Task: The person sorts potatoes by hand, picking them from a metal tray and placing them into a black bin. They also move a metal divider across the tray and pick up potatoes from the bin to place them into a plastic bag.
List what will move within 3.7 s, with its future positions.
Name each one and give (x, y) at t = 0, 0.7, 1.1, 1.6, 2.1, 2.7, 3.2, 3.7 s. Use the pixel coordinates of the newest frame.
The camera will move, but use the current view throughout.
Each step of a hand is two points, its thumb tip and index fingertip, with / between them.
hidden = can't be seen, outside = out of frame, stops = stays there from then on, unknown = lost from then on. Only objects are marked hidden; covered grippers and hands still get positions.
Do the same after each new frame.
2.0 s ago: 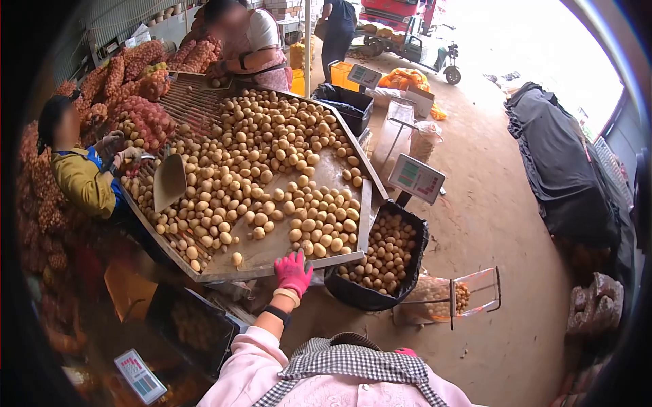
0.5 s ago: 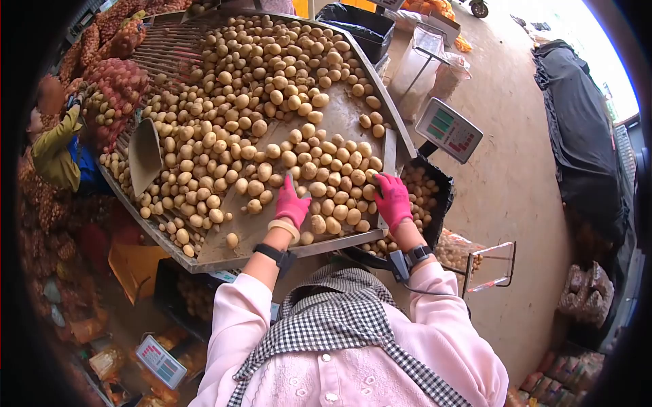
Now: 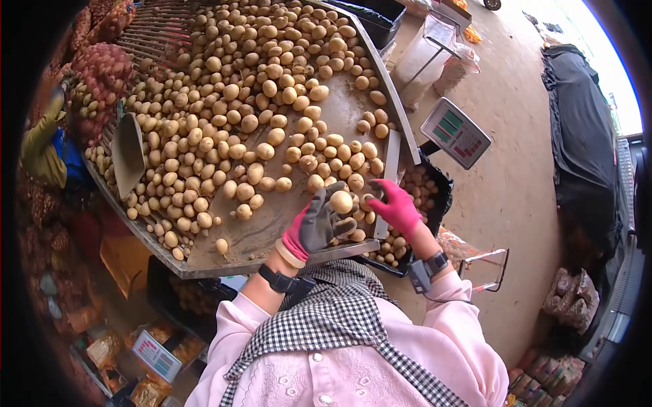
handful of yellow potatoes: (341, 201) (290, 227) (266, 218) (248, 217) (239, 222) (230, 226) (221, 232) (196, 278)
small handful of yellow potatoes: hidden hidden hidden hidden hidden (290, 132) (255, 139) (230, 199)
left hand: (336, 201)/(344, 188) (274, 201)/(308, 203) (240, 209)/(269, 195) (218, 217)/(244, 193) (213, 222)/(231, 202) (203, 226)/(220, 204) (196, 236)/(209, 213) (178, 288)/(180, 267)
right hand: (369, 204)/(369, 184) (342, 190)/(340, 178) (309, 197)/(304, 176) (300, 172)/(291, 156) (274, 183)/(262, 160) (279, 128)/(273, 118) (264, 144)/(240, 129) (221, 190)/(218, 193)

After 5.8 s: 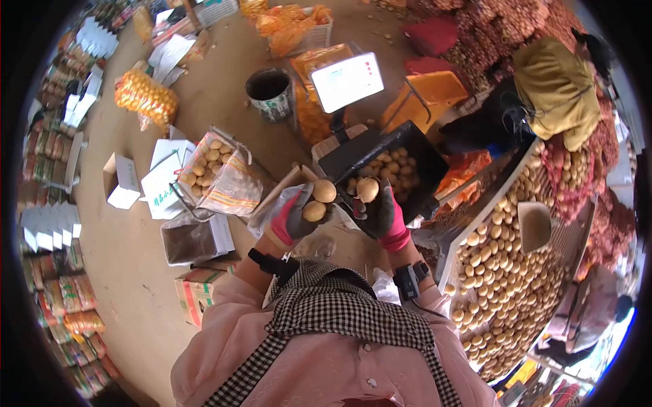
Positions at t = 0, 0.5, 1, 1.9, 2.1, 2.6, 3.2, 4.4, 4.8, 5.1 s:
handful of yellow potatoes: (320, 200) (246, 201) (255, 209) (254, 188) (253, 190) (330, 193) (357, 195) (299, 203) hidden hidden
small handful of yellow potatoes: (366, 189) (208, 141) hidden hidden hidden hidden hidden hidden hidden hidden
yellow potato: hidden hidden (280, 161) (187, 144) hidden hidden hidden hidden hidden hidden
left hand: (329, 207)/(331, 191) (258, 212)/(250, 192) (236, 193)/(266, 191) (267, 192)/(254, 175) (269, 193)/(257, 174) (317, 192)/(332, 188) (353, 202)/(355, 181) (311, 218)/(304, 201) (305, 217)/(294, 202) (410, 293)/(421, 285)
right hand: (367, 197)/(362, 176) (234, 157)/(235, 120) (292, 156)/(278, 150) (236, 146)/(236, 114) (278, 178)/(282, 152) (343, 206)/(352, 177) (393, 238)/(389, 231) (421, 262)/(422, 249) (411, 279)/(415, 267) (439, 310)/(447, 301)

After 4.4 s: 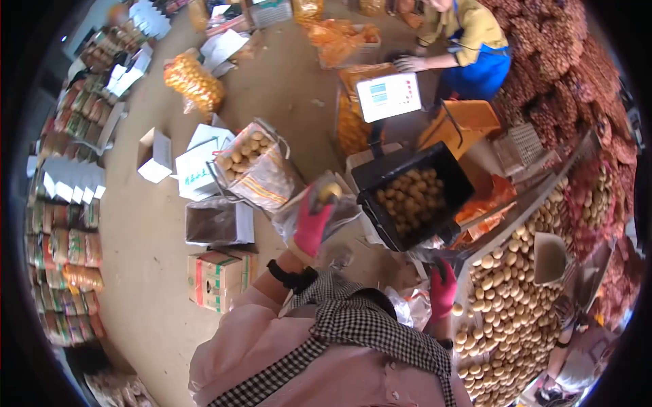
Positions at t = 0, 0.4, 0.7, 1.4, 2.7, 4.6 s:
handful of yellow potatoes: hidden hidden hidden hidden (486, 330) (485, 297)
left hand: (337, 208)/(334, 191) (331, 211)/(323, 196) (419, 302)/(430, 297) (462, 347)/(471, 341) (498, 325)/(498, 327) (490, 278)/(498, 290)
right hand: (434, 271)/(437, 259) (422, 286)/(427, 275) (444, 324)/(453, 316) (489, 339)/(505, 334) (517, 335)/(524, 327) (514, 337)/(514, 331)

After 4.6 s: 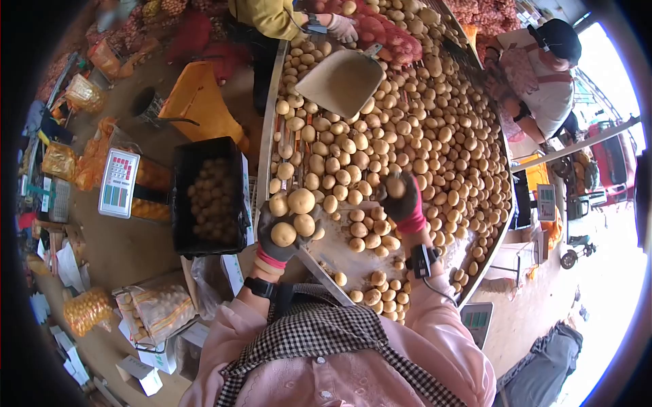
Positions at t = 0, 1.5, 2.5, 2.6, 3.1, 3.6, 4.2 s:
handful of yellow potatoes: hidden hidden (334, 239) (343, 247) (361, 243) (372, 242) (396, 238)
left hand: (270, 201)/(297, 193) (196, 231)/(210, 229) (338, 223)/(351, 226) (346, 231)/(356, 235) (362, 227)/(379, 228) (360, 215)/(388, 223) (388, 214)/(408, 225)
right hand: (395, 183)/(388, 178) (251, 259)/(249, 246) (368, 252)/(377, 237) (373, 246)/(383, 234) (416, 234)/(422, 222) (430, 227)/(447, 214) (449, 227)/(463, 215)

